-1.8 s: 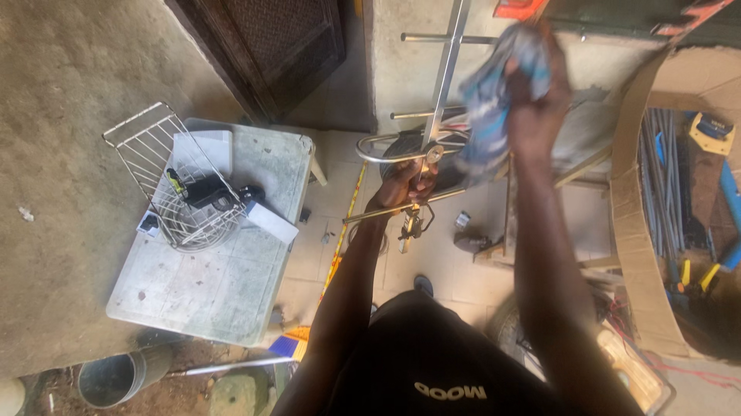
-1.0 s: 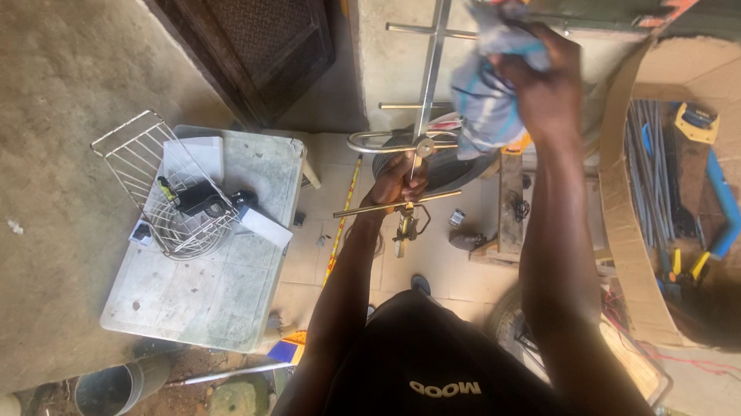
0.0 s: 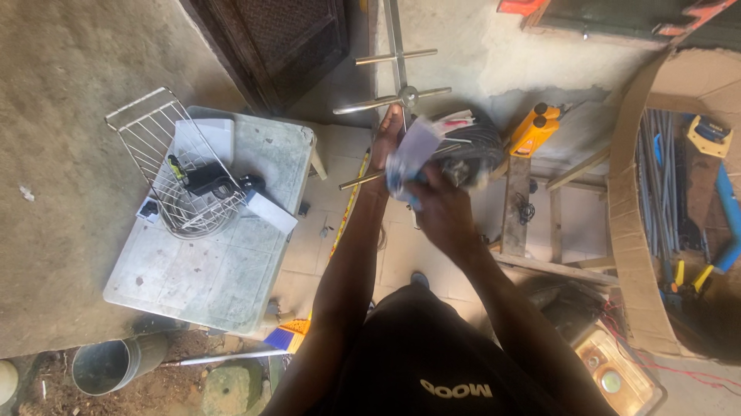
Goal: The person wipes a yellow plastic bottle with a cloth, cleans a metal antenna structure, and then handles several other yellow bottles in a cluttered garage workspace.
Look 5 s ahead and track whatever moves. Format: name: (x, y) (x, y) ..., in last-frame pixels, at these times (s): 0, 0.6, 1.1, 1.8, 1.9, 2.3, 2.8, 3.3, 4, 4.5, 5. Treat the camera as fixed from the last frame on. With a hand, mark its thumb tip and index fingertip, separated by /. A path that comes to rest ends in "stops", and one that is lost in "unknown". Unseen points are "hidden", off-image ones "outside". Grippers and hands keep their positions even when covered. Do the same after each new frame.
metal antenna: (401, 72) (399, 87) (401, 109) (391, 129) (389, 129) (351, 125) (295, 178) (301, 185) (274, 181) (309, 146) (347, 132)
blue striped cloth: (412, 159) (487, 163) (451, 116) (265, 214) (265, 239) (267, 271) (256, 298) (278, 284) (257, 277) stops
left hand: (392, 104)/(410, 99) (388, 110)/(408, 106) (393, 158)/(403, 157) (387, 201)/(393, 199) (376, 209)/(382, 206) (330, 246)/(336, 242) (304, 282)/(312, 277) (302, 287)/(310, 283) (309, 266)/(320, 266) (348, 236)/(355, 229) (344, 182)/(347, 175)
right hand: (417, 201)/(402, 182) (514, 152)/(503, 139) (476, 102)/(464, 90) (277, 204)/(268, 188) (268, 224)/(263, 212) (270, 254)/(263, 250) (260, 279)/(255, 280) (275, 271)/(288, 265) (271, 275)/(268, 273) (325, 200)/(331, 194) (373, 178)/(376, 175)

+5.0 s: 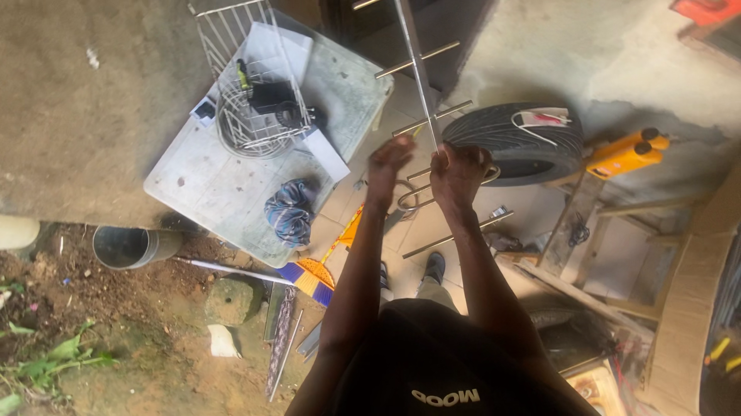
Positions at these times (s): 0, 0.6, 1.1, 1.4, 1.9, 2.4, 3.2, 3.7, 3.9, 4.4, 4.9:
metal antenna: (424, 92) (503, 102) (594, 149) (647, 191) (718, 263) outside outside outside outside outside outside
left hand: (401, 148)/(406, 142) (503, 175)/(507, 177) (559, 221)/(557, 221) (595, 255)/(592, 254) (642, 312)/(638, 311) (687, 358)/(685, 363) (713, 337)/(705, 341) (727, 310)/(718, 314) (719, 311)/(711, 309) (715, 306)/(704, 307) (716, 303)/(705, 302)
right hand: (436, 153)/(440, 150) (519, 189)/(516, 174) (571, 235)/(574, 229) (608, 271)/(613, 267) (662, 332)/(664, 332) (708, 380)/(700, 375) outside/(737, 359) outside outside/(736, 318) (734, 309)/(732, 313) (731, 305)/(732, 306)

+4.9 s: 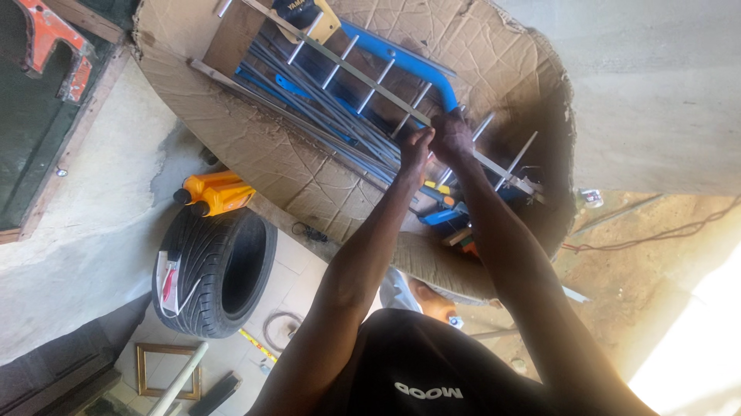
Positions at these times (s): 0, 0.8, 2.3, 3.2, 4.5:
metal antenna: (375, 87) (348, 38) (435, 104) (435, 104) hidden
left hand: (431, 132)/(431, 129) (412, 84)/(413, 83) (378, 199)/(394, 181) (225, 410)/(234, 379) outside
right hand: (431, 134)/(433, 128) (423, 92)/(427, 82) (428, 174)/(421, 165) (242, 351)/(238, 344) outside

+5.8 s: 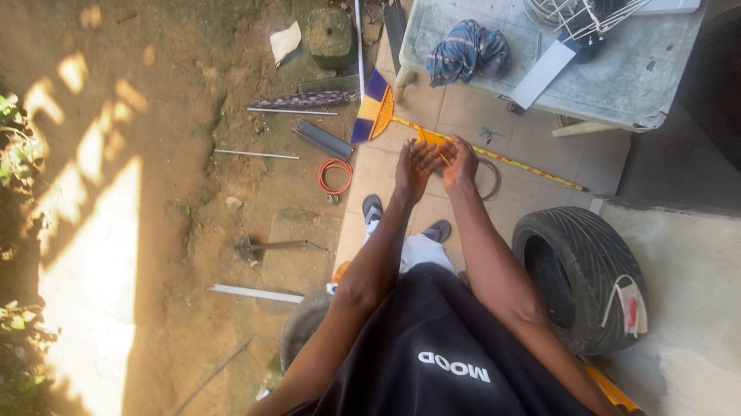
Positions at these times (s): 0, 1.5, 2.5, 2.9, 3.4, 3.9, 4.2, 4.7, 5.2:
blue striped cloth: (468, 53) (427, 74) (387, 137) (375, 153) (379, 154) (388, 137) (413, 141) (492, 155) outside
yellow plastic bottle: (433, 141) (433, 141) (433, 141) (401, 150) (410, 148) (406, 148) (427, 137) (494, 159) (561, 143)
left hand: (404, 142)/(426, 141) (389, 123)/(403, 119) (380, 145)/(383, 142) (371, 161)/(373, 158) (374, 159)/(374, 152) (392, 147)/(391, 141) (420, 140)/(418, 134) (496, 145)/(506, 133) (570, 135)/(585, 114)
right hand: (457, 139)/(455, 135) (453, 84)/(457, 88) (413, 136)/(411, 135) (399, 158)/(401, 140) (402, 159)/(414, 137) (401, 162)/(419, 141) (413, 163)/(441, 138) (518, 179)/(525, 154) (716, 191)/outside

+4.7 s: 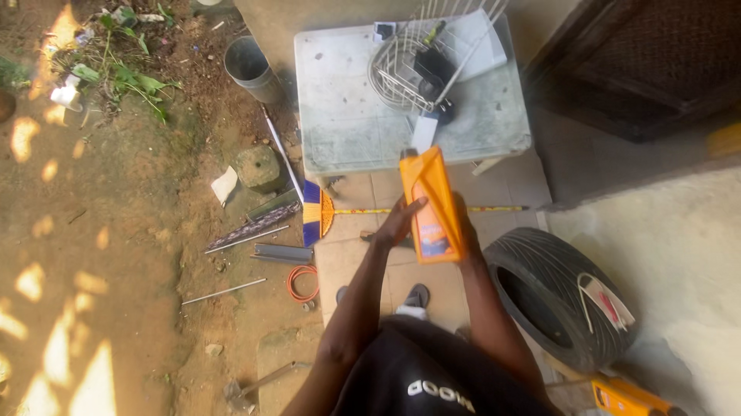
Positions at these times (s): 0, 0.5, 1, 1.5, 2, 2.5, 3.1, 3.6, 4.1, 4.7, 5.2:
blue striped cloth: (429, 206) (538, 183) (527, 131) (519, 151) (585, 196) (558, 231) (545, 247) (617, 252) (638, 227) (600, 184) (586, 167)
yellow plastic bottle: (432, 206) (469, 184) (495, 175) (499, 140) (549, 154) (581, 158) (625, 195) (594, 194) (568, 200) (555, 201) (536, 195)
left hand: (425, 200)/(429, 188) (462, 180)/(466, 163) (492, 152)/(500, 139) (497, 125)/(503, 114) (546, 142)/(559, 116) (582, 144)/(595, 130) (631, 165)/(627, 137) (614, 188)/(603, 163) (574, 205)/(581, 166) (546, 214)/(562, 165) (533, 200)/(548, 159)
right hand: (450, 215)/(449, 196) (549, 185)/(569, 166) (520, 140)/(557, 109) (516, 155)/(538, 138) (575, 195)/(597, 187) (548, 228)/(571, 215) (569, 255)/(568, 232) (592, 248)/(639, 257) (656, 208)/(697, 221) (608, 166)/(623, 173) (580, 182)/(611, 157)

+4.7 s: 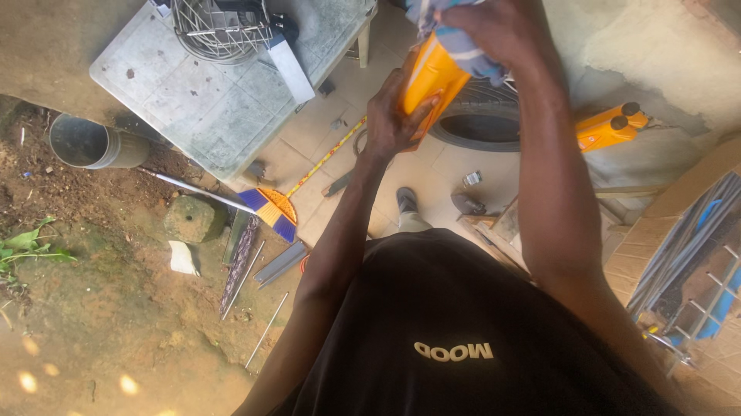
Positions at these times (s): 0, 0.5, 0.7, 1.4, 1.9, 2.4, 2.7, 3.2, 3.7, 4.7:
blue striped cloth: (457, 32) (433, 29) (452, 23) (439, 27) (481, 37) (471, 13) (486, 26) (439, 94) (419, 96) (487, 76)
yellow plastic bottle: (435, 79) (418, 87) (418, 92) (410, 91) (408, 78) (426, 77) (416, 71) (393, 40) (400, 20) (437, 46)
left hand: (438, 96)/(413, 45) (418, 94)/(400, 48) (406, 100)/(400, 52) (414, 84)/(394, 45) (414, 81)/(390, 37) (426, 88)/(409, 40) (411, 75)/(393, 34) (376, 12)/outside (413, 31)/(399, 7) (393, 72)/(409, 67)
right hand: (448, 13)/(467, 4) (439, 47)/(446, 1) (458, 44)/(458, 7) (441, 58)/outside (479, 55)/outside (457, 39)/outside (477, 3)/outside (428, 99)/(437, 64) (412, 114)/(426, 78) (505, 87)/(480, 63)

